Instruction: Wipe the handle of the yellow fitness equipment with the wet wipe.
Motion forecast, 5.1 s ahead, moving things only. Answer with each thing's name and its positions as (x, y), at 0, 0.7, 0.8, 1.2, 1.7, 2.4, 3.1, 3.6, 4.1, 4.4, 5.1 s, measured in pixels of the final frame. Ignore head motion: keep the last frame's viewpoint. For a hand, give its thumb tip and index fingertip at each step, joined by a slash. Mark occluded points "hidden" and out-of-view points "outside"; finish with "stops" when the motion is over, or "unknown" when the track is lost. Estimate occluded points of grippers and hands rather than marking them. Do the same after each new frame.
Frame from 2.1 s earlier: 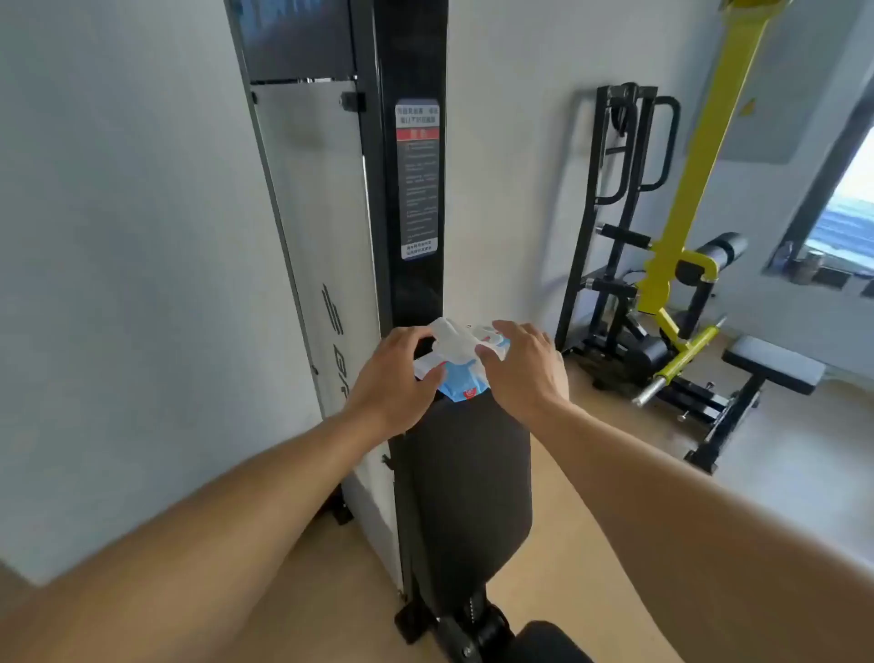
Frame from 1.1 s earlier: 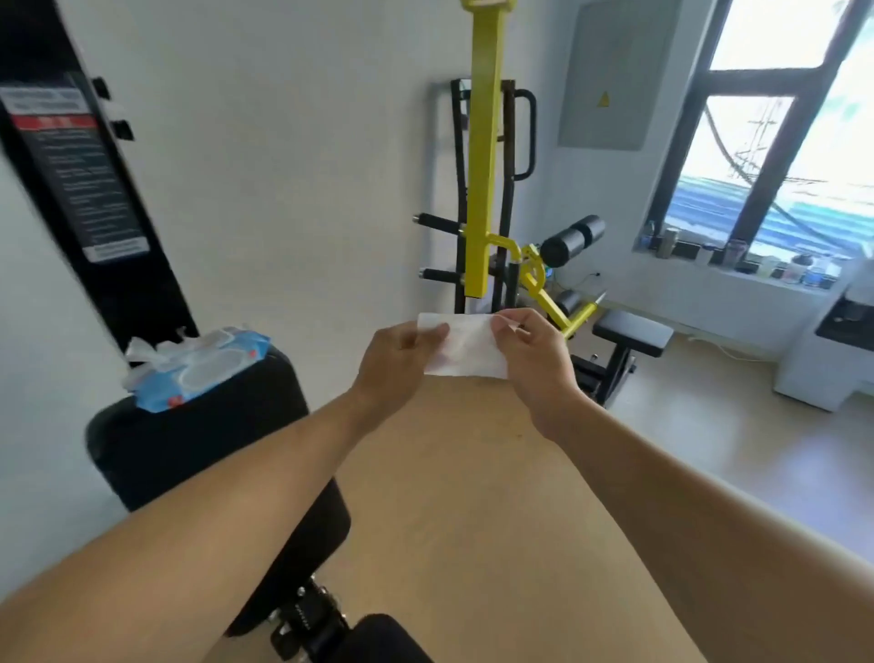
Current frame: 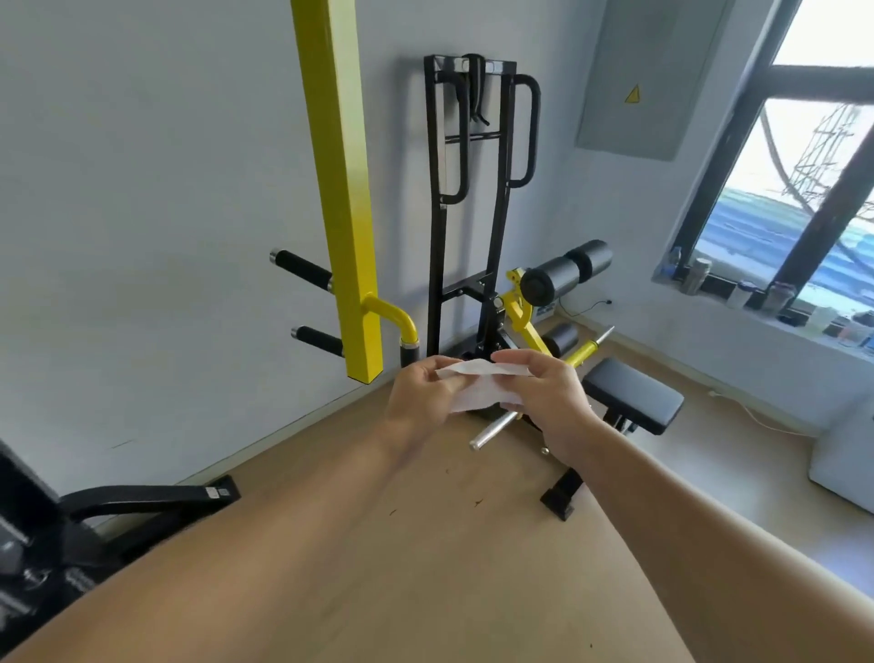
white wet wipe: (481, 384) (391, 242) (384, 224) (361, 219) (321, 211) (290, 259) (314, 274) (311, 276) (301, 270) (313, 281) (299, 265)
left hand: (470, 369)/(472, 370) (309, 278)/(322, 291) (291, 276)/(296, 280) (276, 236)/(277, 242) (285, 243)/(290, 251) (281, 250)/(295, 246) (290, 250)/(303, 248) stops
right hand: (500, 379)/(493, 360) (393, 217)/(391, 236) (376, 206)/(373, 221) unknown

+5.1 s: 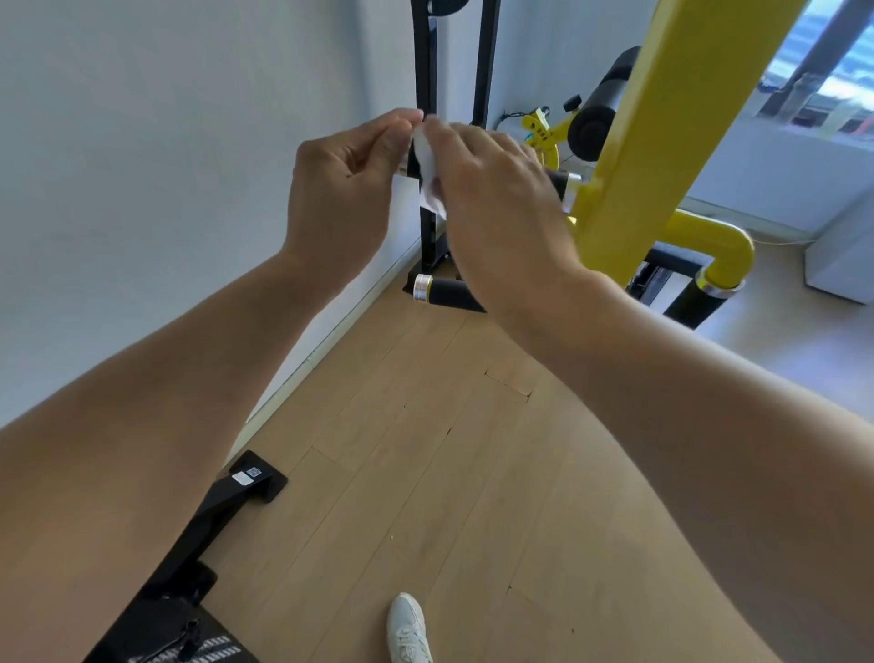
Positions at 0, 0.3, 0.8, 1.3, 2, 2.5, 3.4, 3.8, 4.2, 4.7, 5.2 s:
white wet wipe: (429, 171) (500, 163) (507, 166) (469, 250) (435, 303) (424, 318) (416, 303) (446, 327) (440, 318) (480, 295) (492, 291)
left hand: (401, 125)/(417, 121) (408, 125)/(425, 121) (407, 130)/(424, 125) (395, 132)/(414, 126) (416, 290)/(415, 278) (419, 288)/(423, 282) (417, 286)/(415, 279) (420, 293)/(417, 287) (416, 291)/(412, 284) (421, 286)/(419, 282) (420, 286)/(419, 279)
right hand: (453, 171)/(433, 113) (552, 172)/(542, 152) (542, 174)/(548, 160) (482, 270)/(444, 230) (434, 315)/(428, 294) (426, 319)/(425, 296) (429, 314)/(432, 298) (455, 334)/(456, 295) (438, 316)/(454, 291) (478, 309)/(490, 294) (491, 312)/(499, 293)

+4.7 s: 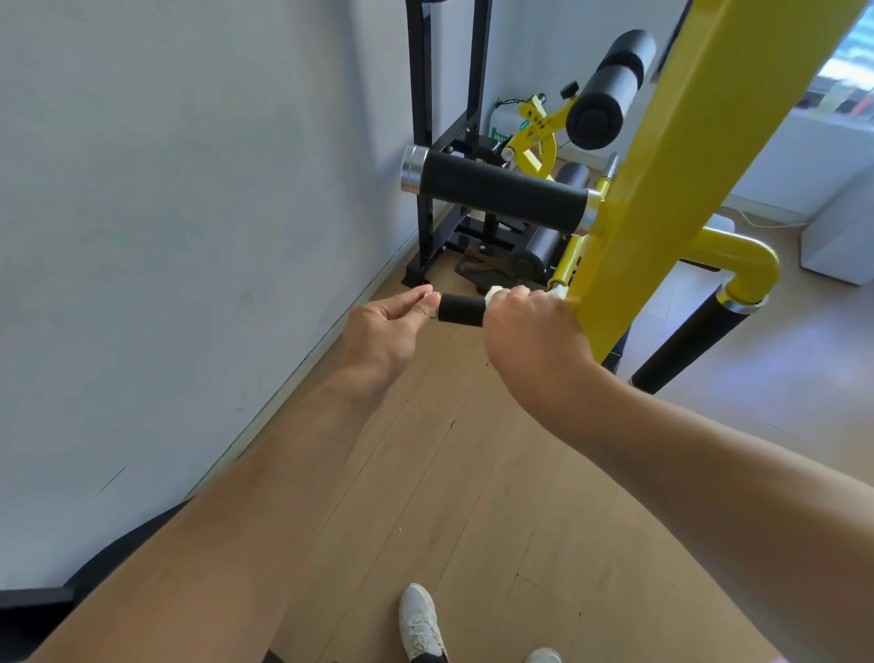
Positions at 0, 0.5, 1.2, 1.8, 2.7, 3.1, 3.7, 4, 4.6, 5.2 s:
white wet wipe: (494, 295) (506, 292) (464, 294) (456, 316) (474, 305) (448, 309) (600, 391) (755, 383) (705, 339) (706, 304)
left hand: (435, 288)/(432, 283) (434, 288)/(432, 281) (435, 291)/(432, 282) (458, 349)/(436, 286) (422, 299)/(424, 282) (427, 293)/(425, 279) (498, 298)/(500, 288) (667, 339)/(662, 320) (707, 305)/(728, 214) (726, 325)/(724, 219)
right hand: (492, 310)/(503, 294) (506, 312)/(512, 293) (471, 330)/(464, 289) (462, 331)/(465, 311) (485, 321)/(484, 294) (472, 337)/(464, 294) (599, 379)/(598, 365) (759, 363)/(748, 357) (697, 335)/(707, 304) (704, 313)/(699, 309)

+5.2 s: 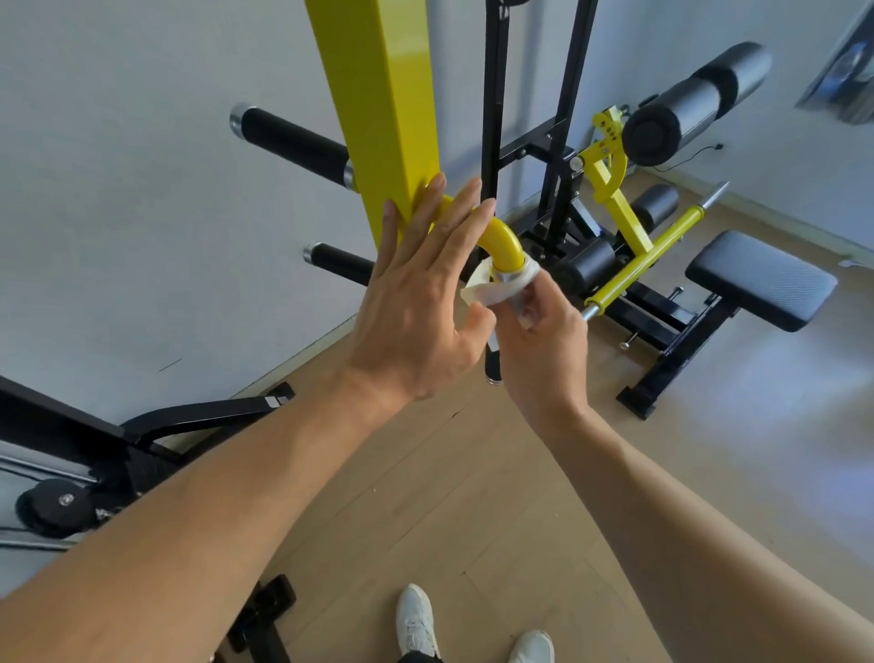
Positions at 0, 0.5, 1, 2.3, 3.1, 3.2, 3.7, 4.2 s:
white wet wipe: (497, 284) (500, 304) (504, 336) (518, 277) (528, 311) (524, 317) (512, 313) (509, 310)
left hand: (478, 298)/(483, 197) (478, 293)/(482, 197) (512, 274)/(484, 203) (486, 268)/(496, 186) (465, 270)/(495, 177) (459, 273)/(493, 178) (452, 268)/(494, 176) (456, 274)/(492, 177)
right hand: (487, 290)/(496, 290) (481, 313)/(494, 296) (483, 336)/(491, 314) (485, 271)/(495, 277) (501, 344)/(510, 264) (515, 360)/(510, 282) (521, 321)/(513, 284) (510, 310)/(505, 306)

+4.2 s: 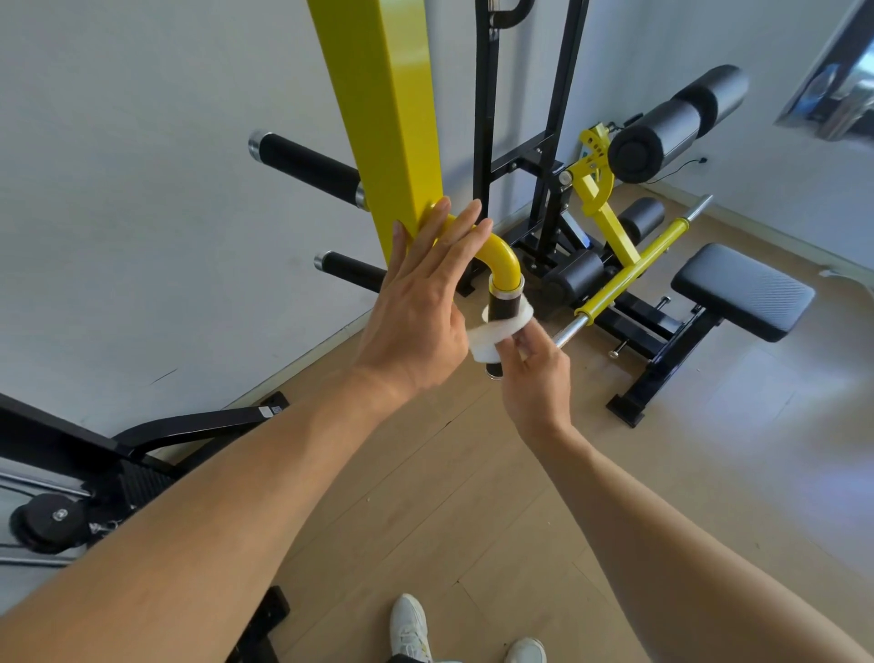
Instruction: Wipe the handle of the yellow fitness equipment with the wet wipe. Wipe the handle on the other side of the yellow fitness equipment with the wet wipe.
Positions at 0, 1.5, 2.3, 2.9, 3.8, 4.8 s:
white wet wipe: (497, 332) (497, 428) outside outside hidden hidden
left hand: (446, 301)/(480, 213) (463, 360)/(460, 261) outside outside unknown
right hand: (499, 332)/(494, 328) (489, 426)/(491, 429) outside outside unknown

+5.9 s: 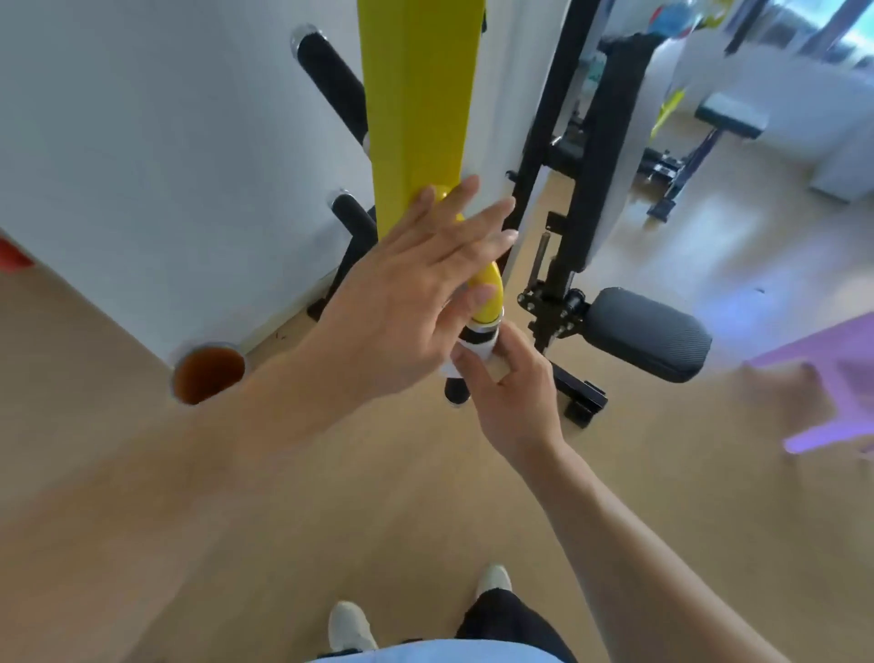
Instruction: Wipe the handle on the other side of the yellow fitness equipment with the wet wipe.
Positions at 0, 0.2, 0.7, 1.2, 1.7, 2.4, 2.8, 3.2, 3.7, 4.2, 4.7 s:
white wet wipe: (470, 353) (477, 332) (499, 320) (493, 325) (482, 351) (472, 349) (469, 354) (467, 361) (473, 366) stops
left hand: (487, 280)/(507, 227) (489, 271)/(511, 216) (512, 257)/(537, 222) (502, 268)/(528, 233) (503, 263)/(527, 224) (502, 276)/(525, 212) (503, 276)/(519, 216) (501, 276)/(518, 217) (510, 273)/(526, 211) stops
right hand: (454, 347)/(463, 337) (466, 325)/(469, 316) (476, 313)/(489, 305) (472, 316)/(496, 285) (478, 339)/(499, 291) (463, 349)/(477, 338) (458, 356)/(473, 345) (456, 362)/(471, 345) (462, 366)/(476, 351) stops

